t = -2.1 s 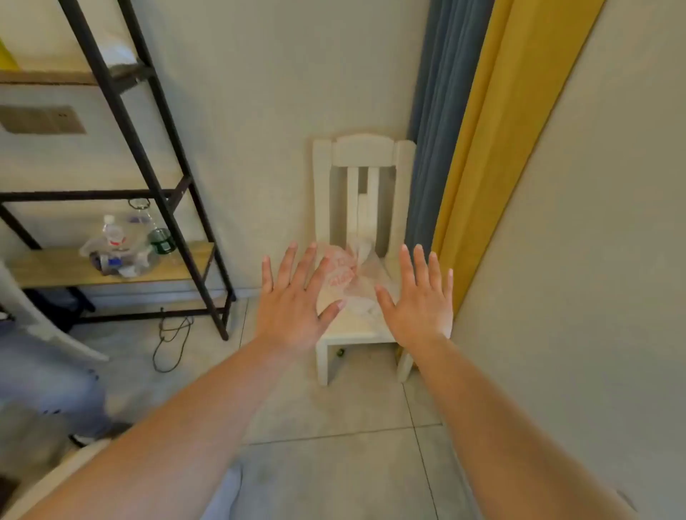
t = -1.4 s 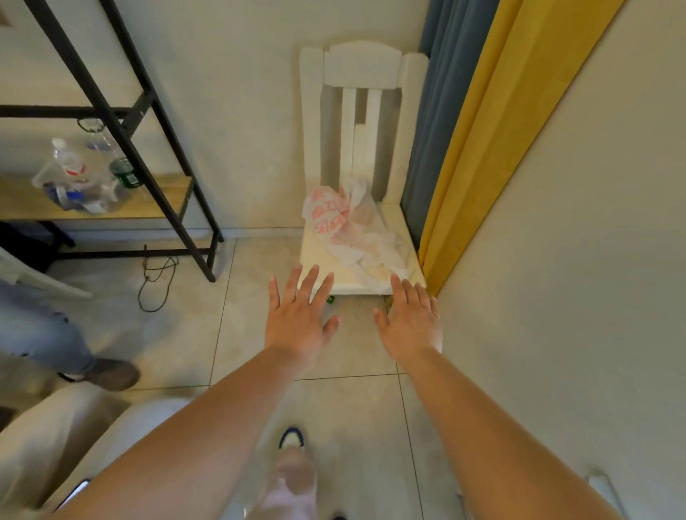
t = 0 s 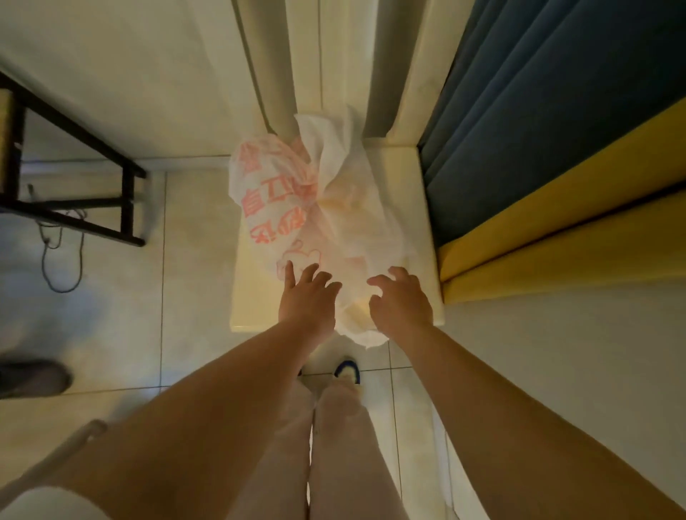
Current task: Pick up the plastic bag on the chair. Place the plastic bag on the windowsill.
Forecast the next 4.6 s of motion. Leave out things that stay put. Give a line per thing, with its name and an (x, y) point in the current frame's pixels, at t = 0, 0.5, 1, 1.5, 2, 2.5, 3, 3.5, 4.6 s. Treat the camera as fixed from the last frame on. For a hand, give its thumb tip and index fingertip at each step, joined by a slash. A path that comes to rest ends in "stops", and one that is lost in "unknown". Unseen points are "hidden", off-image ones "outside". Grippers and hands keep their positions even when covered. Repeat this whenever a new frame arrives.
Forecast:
white plastic bag with red print: (325, 225) (323, 220) (337, 235) (366, 416) outside hidden hidden hidden outside
left hand: (331, 306)/(340, 272) (312, 249)/(318, 246) (327, 193)/(336, 200) (506, 384)/(504, 338) outside unknown
right hand: (376, 292)/(368, 273) (373, 267)/(375, 248) (378, 242)/(385, 218) (464, 392)/(504, 343) outside unknown

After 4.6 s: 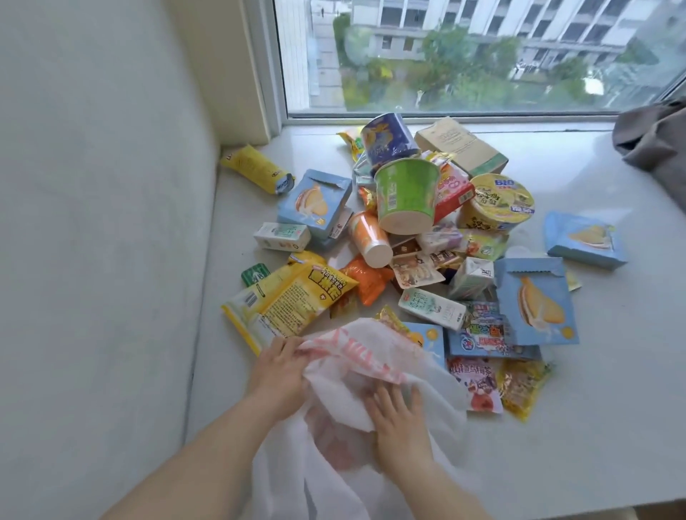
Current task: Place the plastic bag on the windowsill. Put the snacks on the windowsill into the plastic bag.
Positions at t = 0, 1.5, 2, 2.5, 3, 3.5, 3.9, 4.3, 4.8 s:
white plastic bag with red print: (348, 423) (391, 419) (391, 419) (391, 419) (391, 419) (391, 419) (391, 419) (391, 419) (354, 450)
pink and purple snack packet: (476, 384) (476, 384) (476, 384) (476, 384) (478, 380) (475, 371) (496, 352) (381, 340) hidden
yellow-edged clear snack packets: (522, 386) (522, 386) (522, 386) (525, 374) (513, 380) (514, 385) (546, 374) (495, 353) (364, 451)
small yellow snack packet: (397, 324) (417, 308) (429, 316) (508, 371) hidden hidden hidden hidden hidden
small yellow snack packet: (343, 306) (334, 296) (356, 300) (473, 328) (476, 411) (476, 414) (497, 391) (402, 363) hidden
left hand: (302, 376)/(316, 350) (352, 306)/(343, 296) (359, 296)/(357, 293) (483, 332)/(472, 325) (480, 395)/(470, 363) (486, 399)/(465, 359) (497, 365)/(491, 351) (408, 364)/(376, 343) (336, 414)/(351, 404)
right hand: (379, 439)/(378, 407) (416, 310)/(422, 312) (428, 315)/(439, 313) (504, 368)/(516, 374) (499, 374)/(528, 359) (497, 380)/(529, 366) (524, 368)/(536, 369) (445, 346)/(463, 344) (364, 444)/(386, 424)

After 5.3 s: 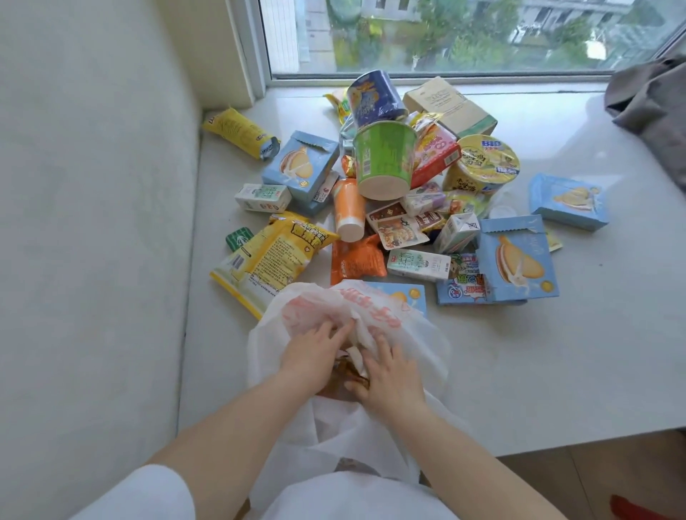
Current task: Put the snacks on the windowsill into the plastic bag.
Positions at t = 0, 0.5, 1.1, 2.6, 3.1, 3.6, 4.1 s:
white plastic bag with red print: (343, 391) (345, 397) (354, 393) (347, 423) stops
yellow-edged clear snack packets: (348, 375) (367, 399) (405, 383) stops
small yellow snack packet: hidden hidden hidden (401, 342) (399, 338) (399, 347) (393, 374)
left hand: (338, 361)/(353, 311) (347, 349)/(352, 333) (335, 336)/(355, 295) (378, 349)/(391, 338) (385, 339)/(392, 333) (383, 350)/(395, 329) (378, 363)/(389, 345)
right hand: (345, 374)/(358, 338) (361, 374)/(379, 357) (427, 360)/(421, 318) (426, 365)/(456, 362) (438, 359)/(443, 360) (432, 361)/(440, 362) (429, 353)/(438, 355)

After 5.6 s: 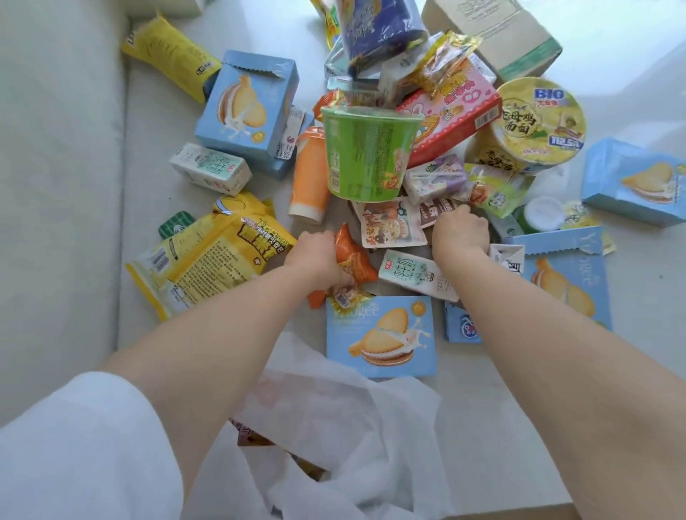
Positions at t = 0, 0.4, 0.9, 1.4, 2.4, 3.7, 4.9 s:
large yellow popcorn bag: (209, 257) (209, 257) (209, 257) (209, 257) (209, 257) (209, 257) (227, 257)
orange snack pouch: (348, 261) (348, 241) (358, 227) (372, 228) (269, 360) (239, 397) (232, 411)
white and green milk carton: (416, 274) (416, 274) hidden hidden (362, 336) (322, 354) (331, 395)
small yellow snack packet: hidden (457, 223) (419, 277) (407, 300) (381, 384) (323, 386) (291, 417)
small yellow snack packet: (348, 297) (359, 270) (373, 252) (386, 256) (290, 389) hidden (215, 442)
flat cream cartoon snack packet: (390, 223) hidden hidden hidden (275, 329) hidden hidden
left hand: (356, 277)/(331, 247) (360, 248)/(334, 232) (373, 232)/(350, 225) (386, 225)/(355, 213) (276, 393)/(251, 345) (223, 432)/(229, 359) (239, 278)/(197, 201)
right hand: (451, 227)/(453, 216) (447, 224)/(467, 231) (404, 267)/(423, 260) (389, 291)/(412, 270) (339, 392)/(363, 352) (306, 407)/(339, 364) (280, 225)/(273, 216)

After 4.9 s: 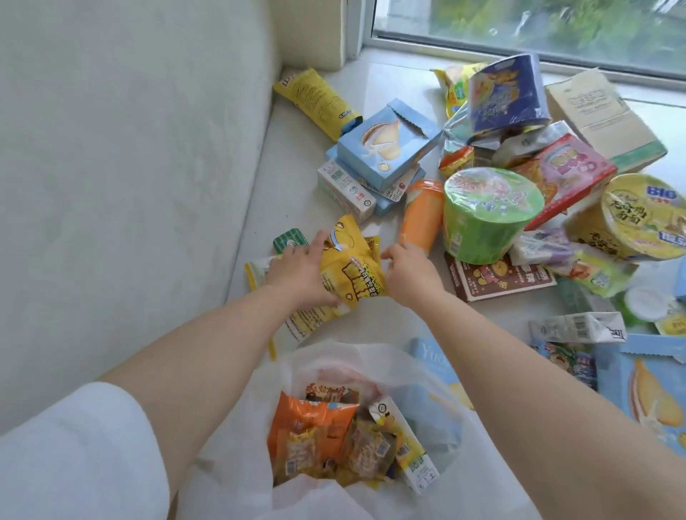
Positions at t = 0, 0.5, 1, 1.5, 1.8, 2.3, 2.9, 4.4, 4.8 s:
white plastic bag with red print: (348, 440) (348, 440) (348, 440) (348, 440) (348, 440) (348, 440) (348, 440) (347, 454) (342, 453)
large yellow popcorn bag: (327, 279) (303, 275) (309, 277) (312, 270) (309, 265) (312, 254) (352, 347) (338, 496) (338, 496)
white and green milk carton: (346, 191) (346, 191) (346, 191) (339, 180) (344, 189) (385, 198) (477, 376) (355, 413) (324, 407)
small green snack pack: (289, 241) (284, 234) (278, 227) (273, 221) (271, 217) (266, 226) (268, 365) (323, 482) (323, 482)
small yellow snack packet: (372, 249) (354, 285) (366, 208) (348, 200) (345, 208) (396, 236) (502, 454) (376, 458) hidden
left hand: (344, 302)/(321, 226) (316, 269)/(282, 224) (320, 278)/(294, 219) (321, 268)/(298, 215) (319, 260)/(293, 213) (319, 262)/(291, 214) (340, 393)/(305, 346) (250, 363)/(250, 380) (253, 346)/(241, 312)
right hand: (393, 262)/(384, 252) (362, 271)/(363, 245) (382, 211)/(383, 207) (348, 205)/(367, 177) (341, 216)/(368, 201) (386, 241)/(400, 238) (464, 456)/(474, 413) (371, 456)/(391, 419) (314, 484)/(326, 426)

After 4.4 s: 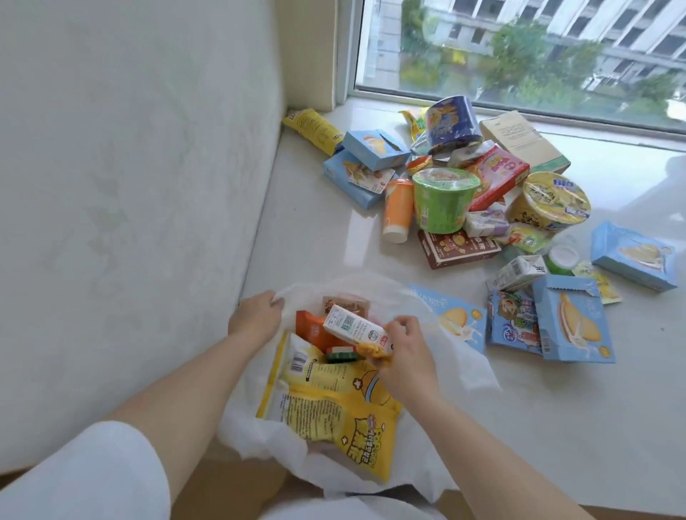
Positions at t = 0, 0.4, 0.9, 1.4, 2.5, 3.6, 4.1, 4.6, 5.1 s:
white plastic bag with red print: (348, 391) (345, 377) (354, 390) stops
light blue Yuogee biscuit box: (450, 319) (450, 319) (450, 319) (464, 322) (447, 322) (463, 270) (361, 332) (324, 353) (322, 337)
light blue Yuogee biscuit box with torn flap: (573, 319) (573, 319) (573, 319) (565, 322) (561, 323) (522, 273) (433, 326) (425, 386) (408, 375)
white and green milk carton: (355, 328) (332, 325) (356, 330) (356, 330) (356, 330) (356, 330) hidden hidden hidden
left hand: (273, 298)/(273, 311) (280, 272)/(271, 251) (339, 289)/(341, 268) (462, 314)/(462, 288) (459, 355)/(478, 297) (478, 312)/(461, 211) (391, 376)/(391, 286) (349, 387)/(354, 305) (413, 380)/(393, 346)
right hand: (369, 350)/(383, 327) (328, 366)/(334, 337) (481, 362)/(474, 361) (545, 337)/(536, 350) (560, 334)/(583, 326) (600, 302)/(596, 310) (485, 333)/(491, 356) (466, 385)/(460, 399) (441, 372)/(458, 400)

